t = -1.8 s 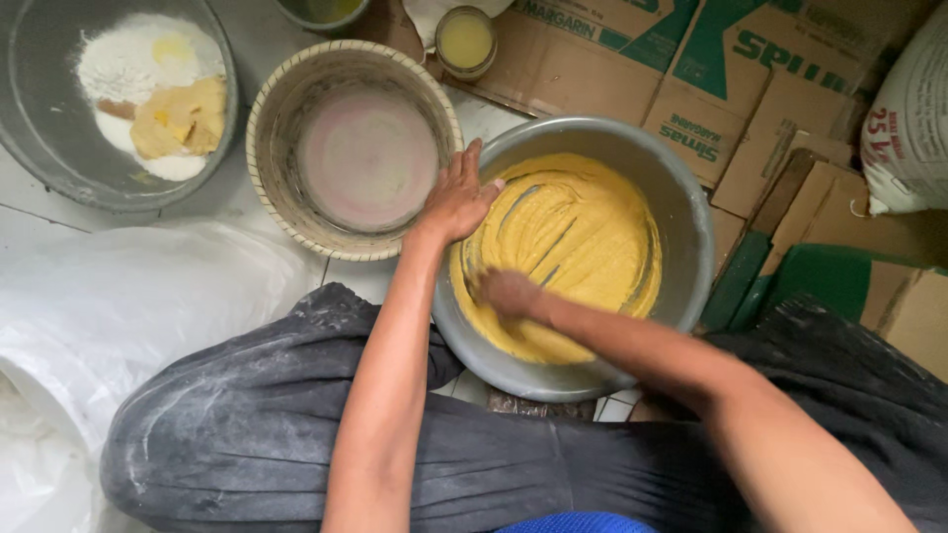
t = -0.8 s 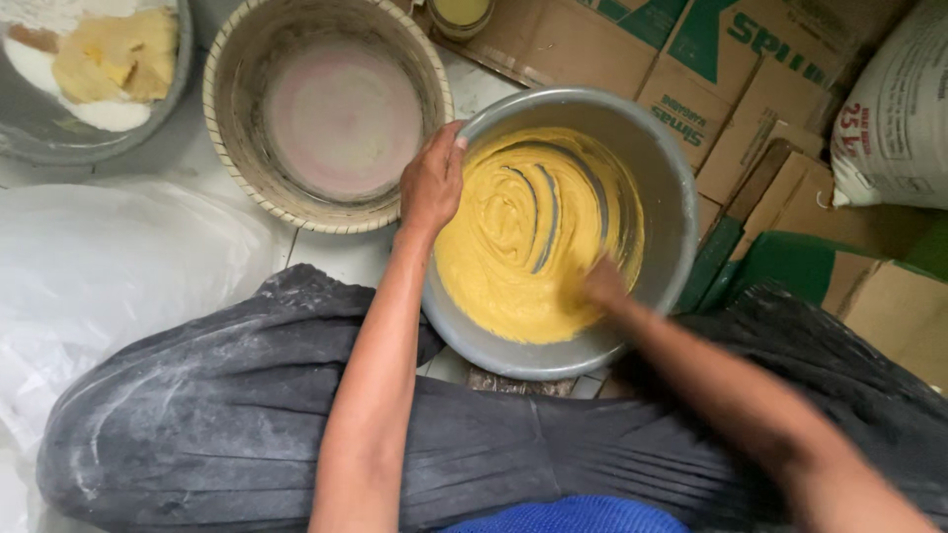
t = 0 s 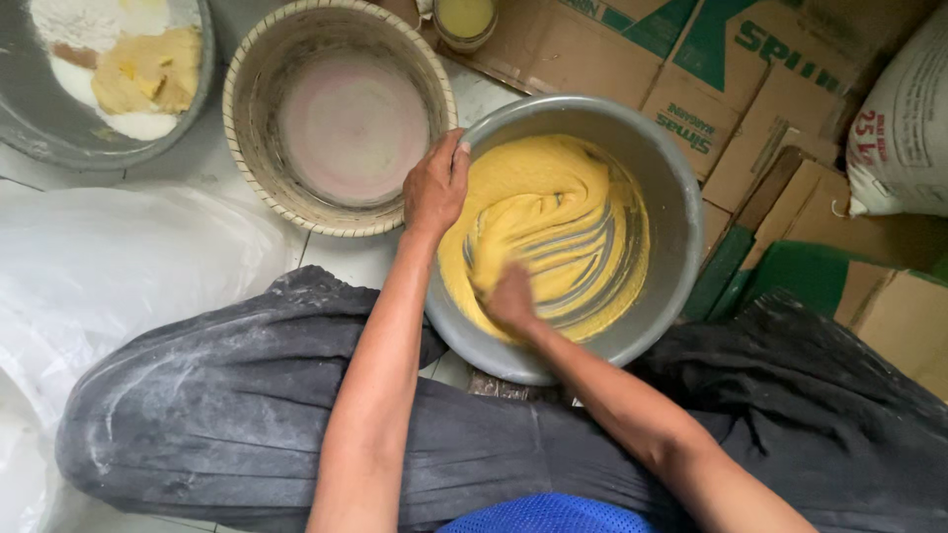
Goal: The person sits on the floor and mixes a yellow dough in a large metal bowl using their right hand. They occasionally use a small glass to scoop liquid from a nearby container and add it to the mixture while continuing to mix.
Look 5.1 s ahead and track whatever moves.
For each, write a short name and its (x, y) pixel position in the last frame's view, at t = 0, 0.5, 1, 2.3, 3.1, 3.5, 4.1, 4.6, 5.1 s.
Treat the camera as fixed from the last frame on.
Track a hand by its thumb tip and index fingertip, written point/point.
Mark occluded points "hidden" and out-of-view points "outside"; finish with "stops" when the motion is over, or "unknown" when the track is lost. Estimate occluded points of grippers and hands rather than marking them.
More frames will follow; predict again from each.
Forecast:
right hand: (502, 282)/(517, 269) (507, 261)/(526, 238) (520, 215)/(534, 198) (495, 302)/(494, 291) (511, 252)/(504, 224) (491, 238)/(495, 236) (482, 281)/(483, 275) (553, 241)/(567, 230) (568, 214)/(582, 204)

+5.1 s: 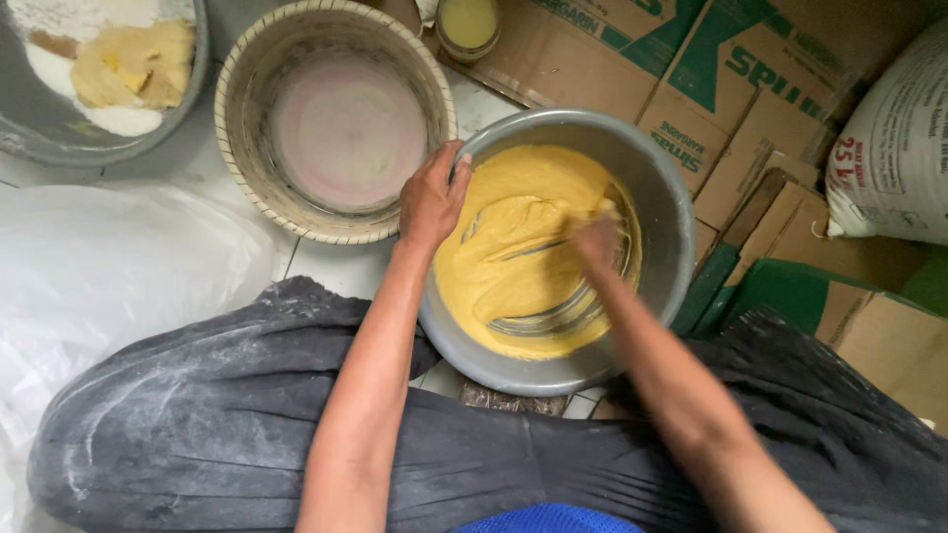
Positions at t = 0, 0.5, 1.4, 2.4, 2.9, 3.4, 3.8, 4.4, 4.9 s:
right hand: (560, 217)/(573, 207) (576, 218)/(576, 212) (486, 305)/(483, 286) (517, 313)/(508, 275) (515, 313)/(502, 279) (584, 221)/(579, 204) (453, 272)/(468, 256) (484, 286)/(497, 267) (475, 274)/(493, 243)

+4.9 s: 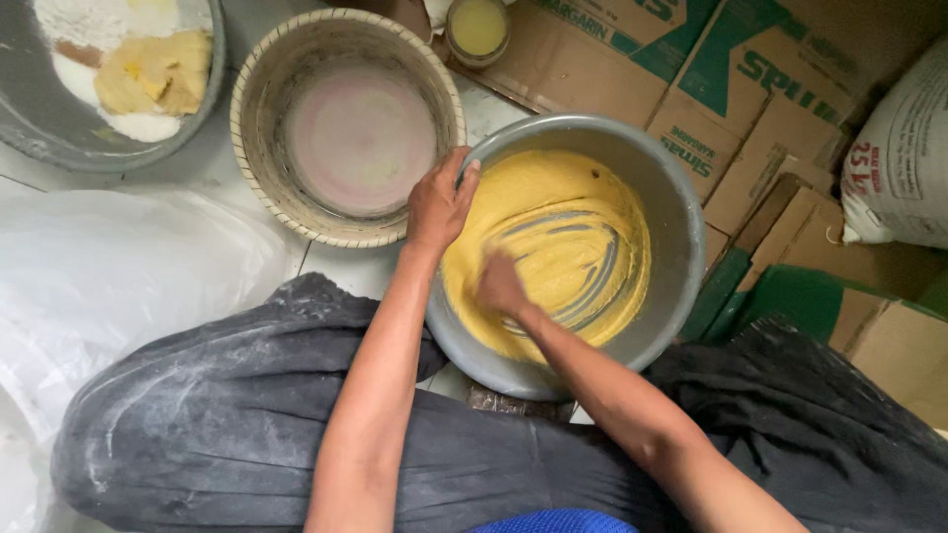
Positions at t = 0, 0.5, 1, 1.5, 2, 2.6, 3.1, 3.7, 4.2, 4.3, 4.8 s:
right hand: (482, 286)/(500, 255) (506, 236)/(523, 223) (525, 203)/(543, 197) (568, 248)/(584, 212) (529, 243)/(526, 219) (584, 213)/(583, 204) (458, 237)/(471, 240) (487, 299)/(508, 278) (478, 297)/(491, 273) (507, 307)/(518, 287) (496, 310)/(501, 290)

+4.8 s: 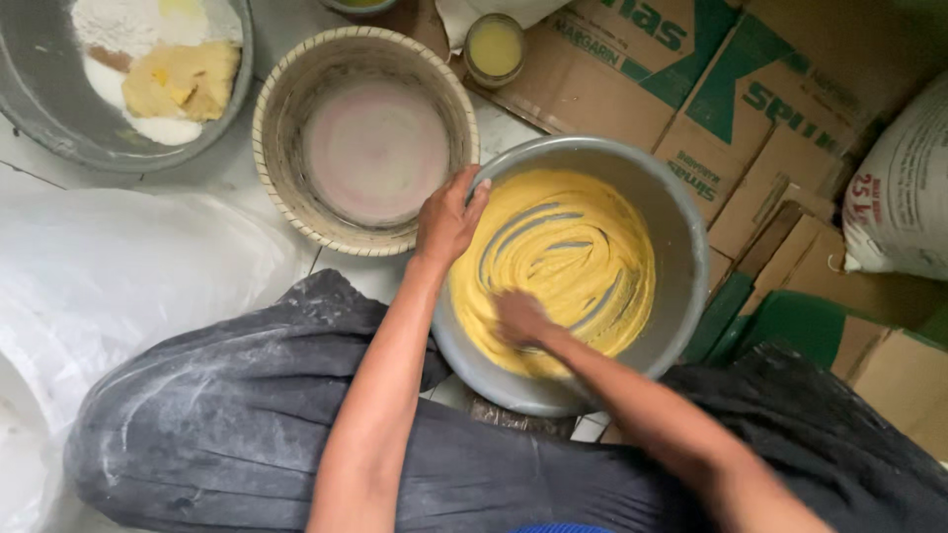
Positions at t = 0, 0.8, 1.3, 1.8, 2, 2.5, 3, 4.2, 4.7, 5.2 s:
left hand: (486, 181)/(478, 163) (484, 182)/(475, 165) (484, 184)/(475, 168) (467, 219)/(456, 208) (464, 213)/(449, 201) (446, 238)/(438, 209) (450, 238)/(440, 211) (441, 239)/(434, 208) (444, 238)/(438, 217) (441, 238)/(435, 224)
right hand: (502, 316)/(507, 297) (578, 244)/(585, 237) (585, 279)/(590, 264) (497, 259)/(495, 257) (596, 228)/(595, 216) (500, 236)/(510, 238) (500, 323)/(509, 304) (522, 334)/(521, 308) (506, 320)/(501, 305) (494, 298)/(498, 289)

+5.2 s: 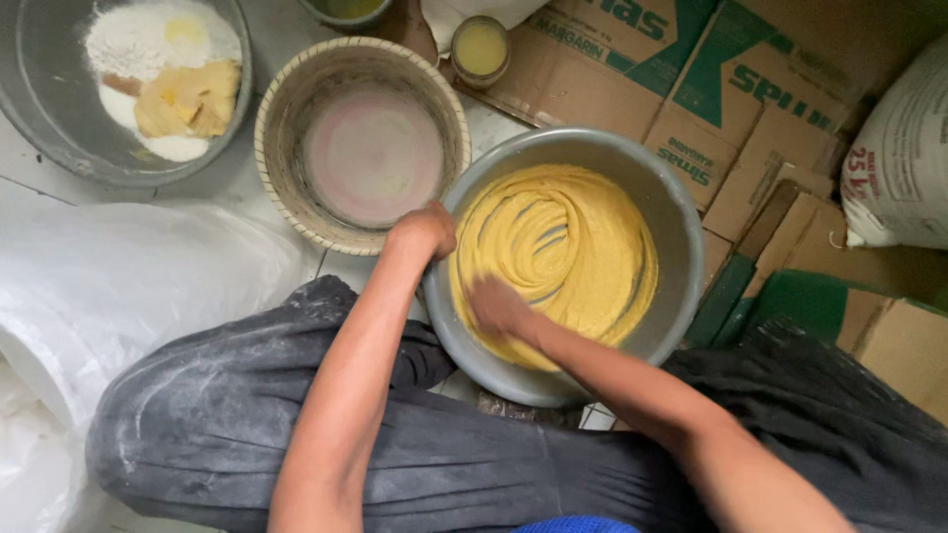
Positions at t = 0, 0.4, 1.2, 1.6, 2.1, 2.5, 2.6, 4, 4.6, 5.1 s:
left hand: (433, 242)/(429, 230) (435, 240)/(431, 229) (436, 243)/(432, 231) (435, 243)/(428, 226) (430, 245)/(425, 221) (433, 242)/(427, 223) (432, 241)/(426, 224) (454, 252)/(431, 265) (463, 201)/(456, 181) (469, 185)/(459, 167)
right hand: (493, 300)/(497, 292) (553, 298)/(553, 269) (538, 301)/(549, 310) (551, 178)/(563, 179) (524, 324)/(538, 308) (502, 326)/(507, 296) (520, 331)/(529, 299) (536, 203)/(546, 199) (561, 284)/(562, 255) (579, 223)/(580, 214)

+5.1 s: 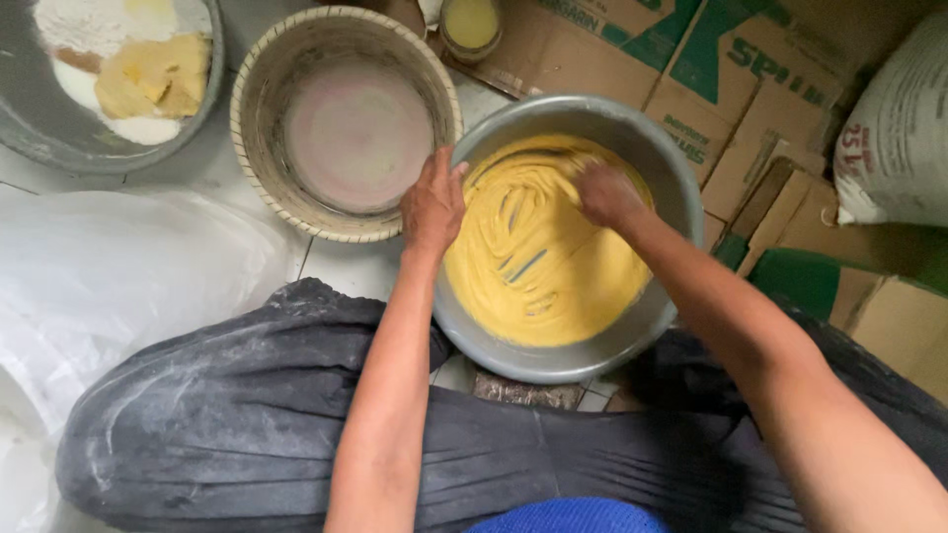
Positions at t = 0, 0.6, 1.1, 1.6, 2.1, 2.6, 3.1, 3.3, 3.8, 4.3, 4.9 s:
left hand: (463, 169)/(452, 150) (451, 180)/(437, 164) (450, 179)/(435, 162) (450, 178)/(437, 162) (447, 180)/(440, 165) (443, 181)/(435, 165) (444, 181)/(436, 166) (442, 182)/(435, 167) (444, 181)/(436, 163) stops
right hand: (576, 203)/(577, 193) (506, 216)/(509, 213) (462, 253)/(473, 229) (506, 290)/(529, 277) (506, 276)/(511, 253) (504, 218)/(519, 205) (524, 190)/(536, 179) (498, 294)/(494, 280) (517, 293)/(507, 266) (507, 307)/(503, 290) (577, 280)/(591, 265)

